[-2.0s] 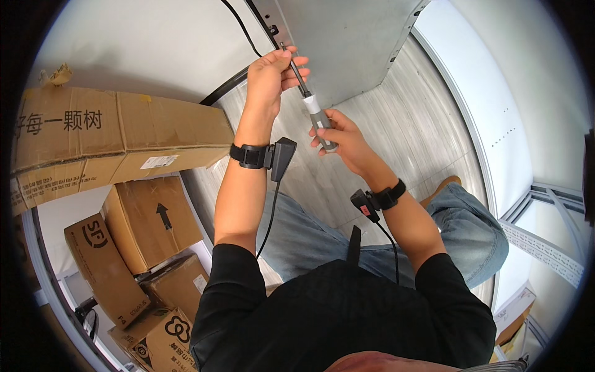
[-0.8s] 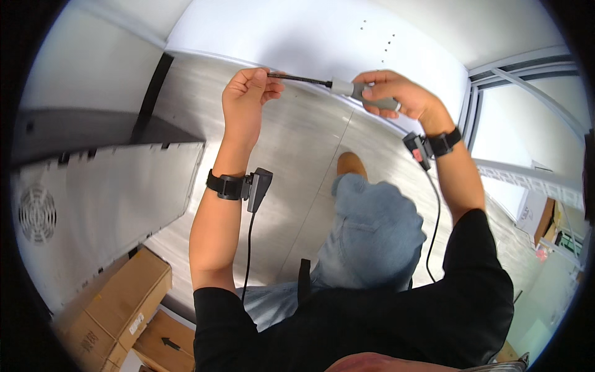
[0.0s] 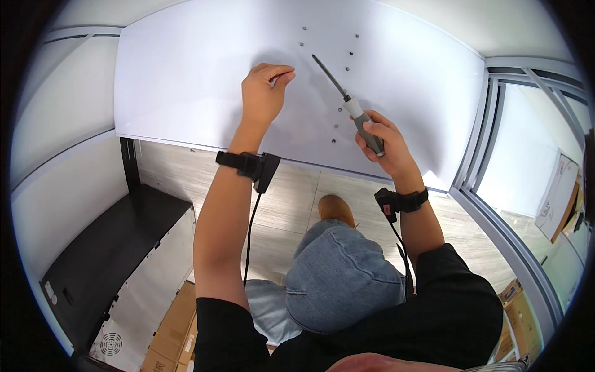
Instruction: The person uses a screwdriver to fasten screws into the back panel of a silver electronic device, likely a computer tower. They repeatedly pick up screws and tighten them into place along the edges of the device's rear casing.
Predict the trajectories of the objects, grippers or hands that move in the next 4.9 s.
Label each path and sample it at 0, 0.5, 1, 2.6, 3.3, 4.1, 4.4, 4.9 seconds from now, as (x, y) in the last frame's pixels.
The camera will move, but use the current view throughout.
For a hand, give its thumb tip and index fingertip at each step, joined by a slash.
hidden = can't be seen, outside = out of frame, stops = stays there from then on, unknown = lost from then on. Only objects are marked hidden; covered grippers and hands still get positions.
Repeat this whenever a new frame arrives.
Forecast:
gray-handled screwdriver: (352, 107) (356, 109) (303, 125) (205, 336) (207, 332) stops
small metal screw: (295, 71) (301, 58) (340, 39) stops
left hand: (289, 74)/(288, 70) (299, 62)/(298, 59) (255, 108)/(254, 100) (171, 328)/(171, 320) (176, 332)/(174, 321) (175, 330)/(172, 322) (177, 326)/(173, 319) (176, 332)/(173, 323)
right hand: (367, 123)/(354, 120) (368, 125)/(357, 122) (321, 143)/(313, 131) (217, 348)/(215, 341) (219, 339)/(217, 328) (230, 339)/(217, 325) (230, 336)/(222, 325) (234, 335)/(223, 324)

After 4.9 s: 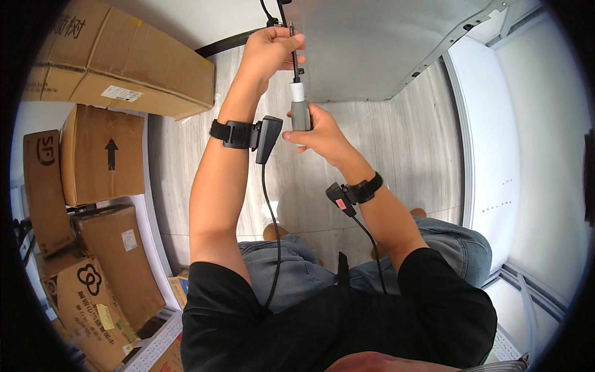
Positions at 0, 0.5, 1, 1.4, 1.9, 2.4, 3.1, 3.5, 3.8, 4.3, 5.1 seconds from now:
gray-handled screwdriver: (297, 91) (293, 93) (296, 92) (331, 111) (483, 120) (515, 186) (501, 208) (500, 207) (514, 178) (485, 135) (355, 137)
small metal screw: (291, 24) (296, 25) (375, 41) (429, 63) (478, 92) (540, 155) (524, 189) (524, 188) (524, 188) hidden hidden
left hand: (301, 36)/(296, 36) (294, 36)/(296, 36) (293, 25)/(295, 38) (323, 37)/(328, 39) (428, 64)/(431, 70) (496, 127)/(494, 128) (488, 177)/(489, 175) (488, 175)/(489, 172) (498, 148)/(496, 149) (428, 77)/(437, 80) (353, 81)/(359, 79)
right hand: (286, 135)/(289, 116) (299, 132)/(286, 114) (289, 136)/(292, 118) (331, 155)/(322, 131) (505, 138)/(487, 138) (520, 199)/(510, 196) (501, 218)/(495, 215) (500, 216)/(495, 213) (516, 191)/(510, 187) (498, 156)/(487, 156) (362, 156)/(345, 157)

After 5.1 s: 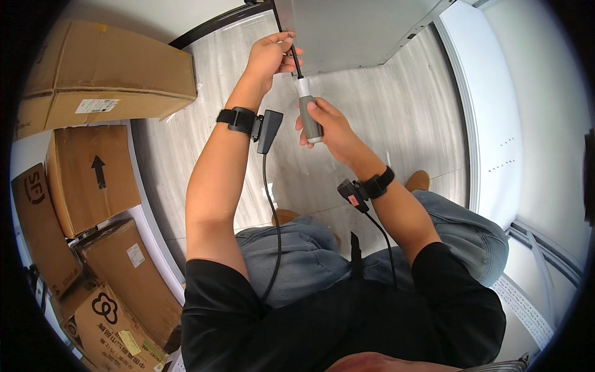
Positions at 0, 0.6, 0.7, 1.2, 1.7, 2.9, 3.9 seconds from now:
small metal screw: hidden (309, 28) (314, 27) (318, 25) (320, 26) (323, 25) (332, 32)
left hand: (287, 40)/(295, 37) (287, 39)/(295, 37) (287, 39)/(296, 37) (303, 40)/(295, 42) (296, 41)/(295, 41) (304, 44)/(288, 42) (299, 46)/(299, 44)
right hand: (312, 101)/(299, 108) (321, 97)/(301, 106) (321, 97)/(302, 106) (299, 110)/(306, 107) (308, 122)/(298, 110) (298, 131)/(300, 112) (316, 128)/(303, 111)

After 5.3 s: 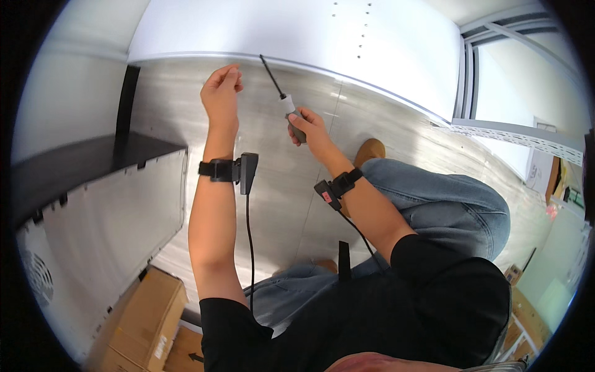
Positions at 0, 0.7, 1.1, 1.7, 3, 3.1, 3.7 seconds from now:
gray-handled screwdriver: (287, 104) (343, 70) (337, 72) (229, 167) (211, 188) stops
small metal screw: (238, 66) (369, 4) (368, 11) stops
left hand: (233, 69)/(238, 65) (331, 33)/(329, 30) (316, 35)/(313, 27) (187, 154)/(191, 144) (173, 180)/(175, 172) (174, 178)/(176, 170) (178, 172)/(179, 168)
right hand: (290, 114)/(289, 120) (341, 78)/(334, 82) (336, 80)/(330, 86) (236, 174)/(241, 175) (222, 188)/(225, 193) (222, 186)/(225, 192) (223, 195)/(227, 188)

